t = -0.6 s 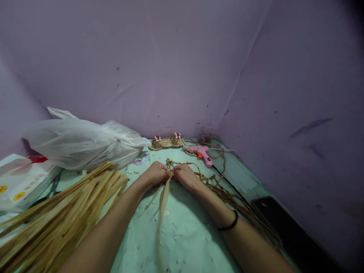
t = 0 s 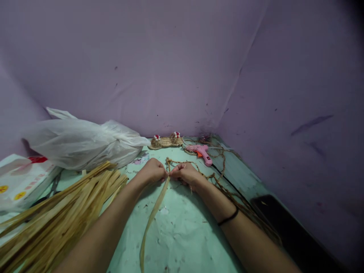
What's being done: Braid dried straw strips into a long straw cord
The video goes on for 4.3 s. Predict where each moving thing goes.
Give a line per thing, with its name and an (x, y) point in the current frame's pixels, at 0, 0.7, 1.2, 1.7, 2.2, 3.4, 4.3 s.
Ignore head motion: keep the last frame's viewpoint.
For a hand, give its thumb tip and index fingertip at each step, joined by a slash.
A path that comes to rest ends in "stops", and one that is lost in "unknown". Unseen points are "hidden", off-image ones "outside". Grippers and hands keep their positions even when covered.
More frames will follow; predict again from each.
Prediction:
braided straw cord: (168, 173) (172, 165) (172, 174) (171, 172) (170, 171) (171, 174) (169, 167)
right hand: (171, 175)/(173, 175) (174, 176)/(173, 175) (173, 177)/(172, 174) (174, 176)/(174, 179) (172, 182)/(172, 184) (173, 178)/(172, 180) (175, 178)/(174, 178)

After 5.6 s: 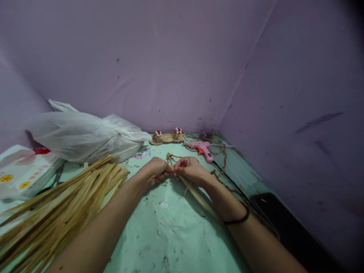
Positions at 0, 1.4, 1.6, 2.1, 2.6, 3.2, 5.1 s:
dried straw strip: hidden hidden hidden hidden hidden (106, 175) (145, 198)
left hand: (174, 172)/(172, 173) (167, 176)/(167, 175) (168, 176)/(167, 177) (133, 161)/(131, 164) (113, 177)/(114, 176) (117, 148)/(114, 150) (168, 175)/(164, 176)

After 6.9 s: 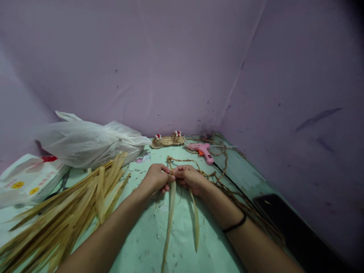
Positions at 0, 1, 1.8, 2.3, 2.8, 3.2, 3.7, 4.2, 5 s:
dried straw strip: (171, 216) (173, 214) (174, 215) (179, 219) (180, 229) (178, 218) (190, 218) (189, 221) hidden
left hand: (173, 179)/(172, 173) (172, 176)/(170, 178) (173, 176)/(172, 178) (173, 177)/(169, 178) (169, 178)/(165, 177) (169, 173)/(165, 176) (164, 181)/(165, 184) (181, 191)/(181, 194) (169, 182)/(168, 183)
right hand: (172, 175)/(174, 176) (173, 175)/(174, 178) (173, 177)/(174, 177) (176, 178)/(175, 179) (173, 185)/(172, 185) (179, 163)/(177, 166) (172, 179)/(174, 183) (173, 179)/(171, 178) (174, 179)/(172, 180)

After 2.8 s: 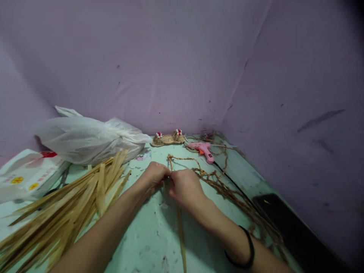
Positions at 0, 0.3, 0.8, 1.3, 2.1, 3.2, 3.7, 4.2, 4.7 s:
dried straw strip: (180, 226) (179, 215) (191, 216) (189, 218) hidden hidden hidden hidden hidden
left hand: (170, 176)/(166, 175) (170, 171)/(166, 174) (165, 178)/(166, 181) (182, 189)/(182, 192) (170, 179)/(169, 181) (170, 176)/(168, 176) (168, 182)/(166, 185) (178, 189)/(176, 190) (174, 179)/(177, 180)
right hand: (173, 183)/(172, 183) (180, 161)/(178, 164) (172, 177)/(174, 181) (173, 177)/(172, 176) (175, 177)/(172, 178) (181, 165)/(179, 168) (174, 179)/(174, 180) (176, 181)/(176, 178) (174, 178)/(175, 179)

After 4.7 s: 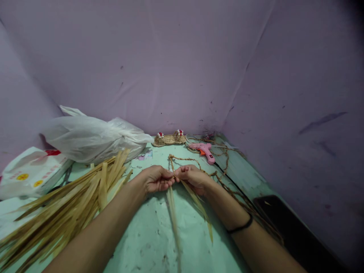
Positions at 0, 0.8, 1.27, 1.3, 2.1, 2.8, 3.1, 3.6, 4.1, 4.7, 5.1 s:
left hand: (175, 178)/(178, 179) (171, 182)/(170, 183) (170, 179)/(165, 180) (170, 179)/(165, 180) (167, 175)/(163, 179) (163, 183)/(163, 183) (173, 189)/(173, 191) (172, 179)/(167, 182) (173, 182)/(170, 184) (175, 179)/(173, 182) (177, 180)/(177, 181)

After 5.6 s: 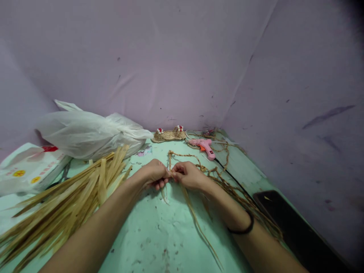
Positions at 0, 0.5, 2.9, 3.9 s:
right hand: (171, 176)/(173, 180) (179, 178)/(178, 179) (172, 178)/(173, 178) (181, 181)/(179, 183)

